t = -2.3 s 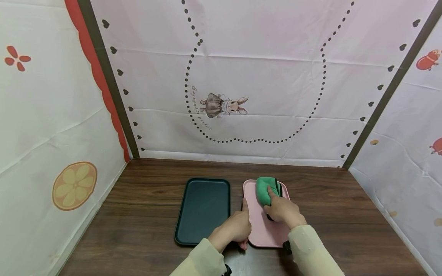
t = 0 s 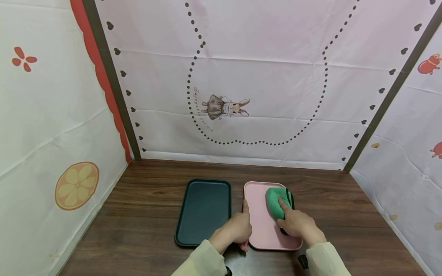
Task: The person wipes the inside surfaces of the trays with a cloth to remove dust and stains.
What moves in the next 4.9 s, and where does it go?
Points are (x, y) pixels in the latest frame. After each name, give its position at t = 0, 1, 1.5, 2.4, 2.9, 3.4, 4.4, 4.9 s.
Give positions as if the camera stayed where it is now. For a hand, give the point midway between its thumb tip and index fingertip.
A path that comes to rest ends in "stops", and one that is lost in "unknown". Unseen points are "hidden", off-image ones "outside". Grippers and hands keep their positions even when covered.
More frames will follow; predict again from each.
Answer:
green cloth with black trim: (279, 205) (280, 212) (282, 215) (282, 216) (277, 216) (270, 216) (261, 215) (261, 215)
right hand: (269, 207) (270, 215) (271, 219) (269, 219) (264, 220) (255, 218) (246, 217) (246, 217)

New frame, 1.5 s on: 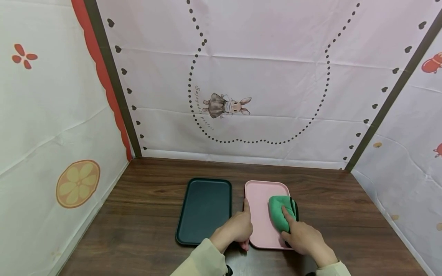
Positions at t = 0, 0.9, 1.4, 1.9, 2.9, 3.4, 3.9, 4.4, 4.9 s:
green cloth with black trim: (282, 214) (283, 215) (278, 216) (270, 216) (262, 214) (261, 214) (262, 214) (261, 211) (260, 205)
right hand: (272, 218) (270, 218) (265, 219) (256, 217) (247, 216) (247, 216) (247, 215) (247, 211) (247, 205)

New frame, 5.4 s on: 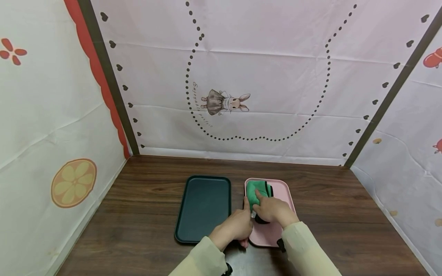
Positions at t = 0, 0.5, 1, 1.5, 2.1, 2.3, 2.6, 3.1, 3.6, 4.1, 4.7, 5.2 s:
green cloth with black trim: (259, 197) (258, 193) (258, 191) (258, 191) (265, 191) (268, 191) (272, 191) (278, 192) (278, 193) (279, 197) (281, 205) (283, 211)
right hand: (246, 197) (245, 193) (245, 191) (246, 191) (253, 190) (255, 190) (259, 190) (265, 190) (266, 191) (267, 196) (268, 204) (269, 211)

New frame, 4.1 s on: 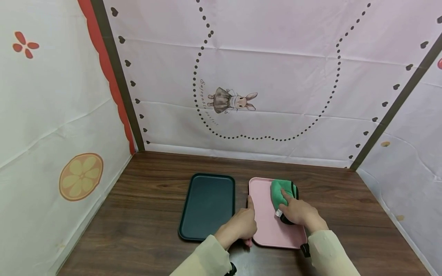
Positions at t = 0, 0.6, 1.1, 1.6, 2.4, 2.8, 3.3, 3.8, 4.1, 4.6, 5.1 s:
green cloth with black trim: (284, 197) (286, 205) (287, 212) (287, 215) (287, 214) (285, 215) (276, 214) (269, 213) (267, 212) stops
right hand: (271, 196) (272, 204) (273, 211) (274, 216) (273, 216) (270, 215) (262, 215) (256, 215) (253, 214) stops

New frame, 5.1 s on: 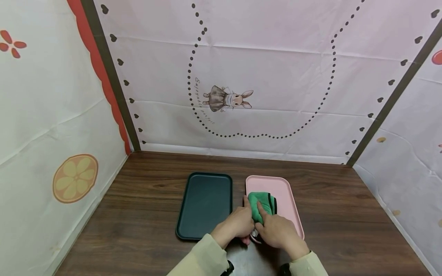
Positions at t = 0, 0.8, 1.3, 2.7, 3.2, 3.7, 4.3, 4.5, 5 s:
green cloth with black trim: (262, 210) (261, 202) (260, 197) (265, 193) (271, 193) (276, 195) (279, 199) (279, 201) (278, 205)
right hand: (248, 211) (247, 203) (246, 196) (252, 193) (258, 192) (263, 195) (264, 199) (264, 200) (264, 204)

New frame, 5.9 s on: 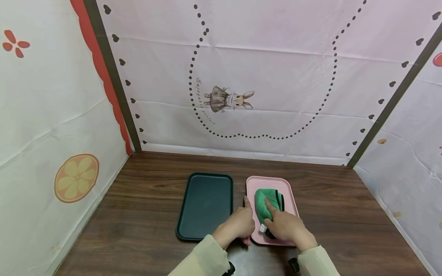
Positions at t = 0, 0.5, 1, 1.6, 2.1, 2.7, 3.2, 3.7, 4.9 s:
green cloth with black trim: (269, 208) (264, 208) (264, 208) (266, 206) (271, 203) (280, 197) (292, 194) (304, 192) (314, 197)
right hand: (255, 208) (251, 209) (252, 210) (255, 207) (260, 204) (270, 197) (281, 194) (294, 192) (302, 196)

